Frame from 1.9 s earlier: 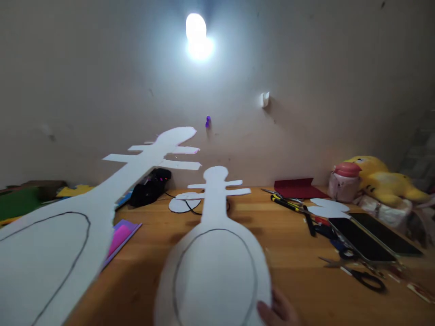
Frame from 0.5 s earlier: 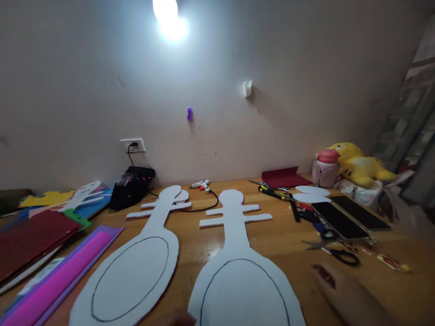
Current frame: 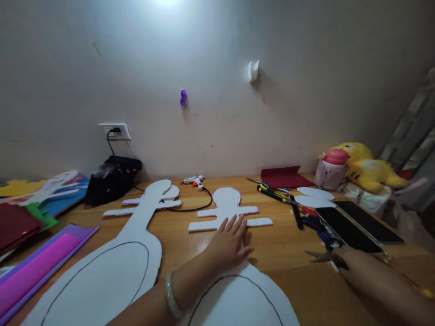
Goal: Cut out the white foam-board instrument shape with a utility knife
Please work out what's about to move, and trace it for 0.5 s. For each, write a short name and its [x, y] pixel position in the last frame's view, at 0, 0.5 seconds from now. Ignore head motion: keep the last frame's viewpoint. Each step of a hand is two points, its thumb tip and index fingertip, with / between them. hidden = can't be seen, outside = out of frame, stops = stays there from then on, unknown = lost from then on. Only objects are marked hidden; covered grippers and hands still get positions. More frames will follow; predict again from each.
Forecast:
left hand: [252, 249]/[247, 223] [237, 252]/[233, 231]

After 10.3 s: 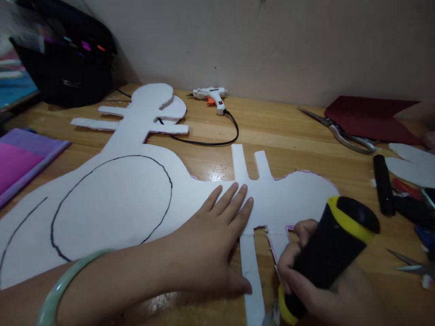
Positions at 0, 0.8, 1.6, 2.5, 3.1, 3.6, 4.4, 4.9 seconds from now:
black and yellow utility knife: [325, 258] [320, 259] [311, 259] [329, 273] [307, 253] [311, 245] [285, 237] [269, 233]
left hand: [248, 298]/[250, 203] [251, 296]/[252, 203] [249, 297]/[251, 203] [249, 296]/[252, 207] [251, 304]/[253, 213] [251, 305]/[254, 213] [253, 309]/[250, 209] [260, 313]/[244, 206]
right hand: [277, 264]/[292, 250] [291, 251]/[305, 242] [273, 259]/[292, 245] [281, 261]/[301, 254] [269, 256]/[291, 244] [278, 243]/[298, 236] [254, 235]/[262, 244] [244, 224]/[249, 226]

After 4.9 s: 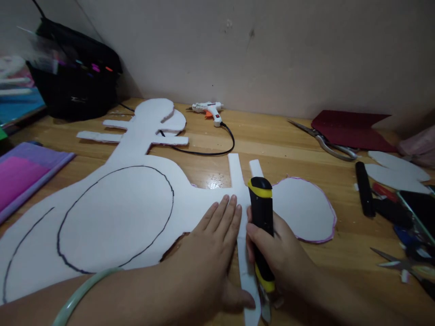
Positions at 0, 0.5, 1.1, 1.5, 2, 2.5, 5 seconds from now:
black and yellow utility knife: [263, 234] [261, 233] [257, 231] [257, 229] [255, 229] [255, 226] [268, 225]
left hand: [257, 311]/[241, 211] [257, 311]/[241, 210] [256, 310]/[241, 210] [254, 308]/[241, 209] [251, 310]/[241, 209] [248, 307]/[241, 209] unknown
right hand: [241, 226]/[246, 228] [243, 224]/[245, 228] [237, 220]/[243, 225] [237, 218]/[242, 223] [235, 215]/[241, 222] [236, 216]/[241, 221] [259, 222]/[247, 207]

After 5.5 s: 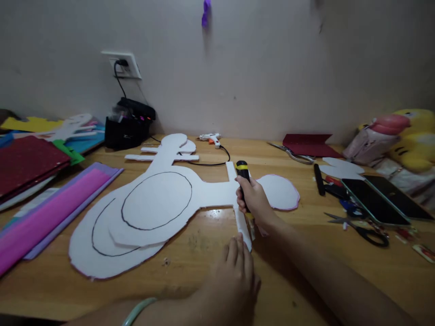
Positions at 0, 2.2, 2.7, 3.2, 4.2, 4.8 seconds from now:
black and yellow utility knife: [245, 188] hidden [242, 180] [241, 180] [259, 188] [258, 188]
left hand: [259, 278]/[250, 253] [261, 291]/[250, 255] [259, 291]/[250, 256] [260, 293]/[250, 257] [258, 281]/[250, 253] [257, 283]/[250, 254]

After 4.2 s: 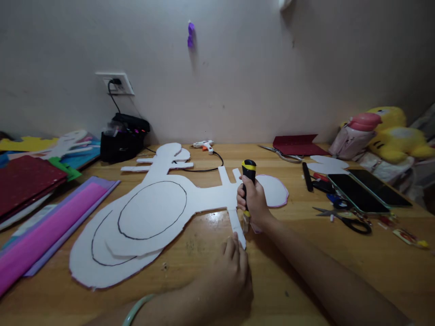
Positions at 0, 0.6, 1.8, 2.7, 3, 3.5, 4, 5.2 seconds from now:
right hand: [240, 174]/[243, 180] [239, 176]/[242, 181] [244, 171]/[248, 179] [242, 175]/[245, 181] [242, 175]/[246, 181] [249, 171]/[250, 178] [241, 177]/[243, 183] [239, 181]/[239, 184]

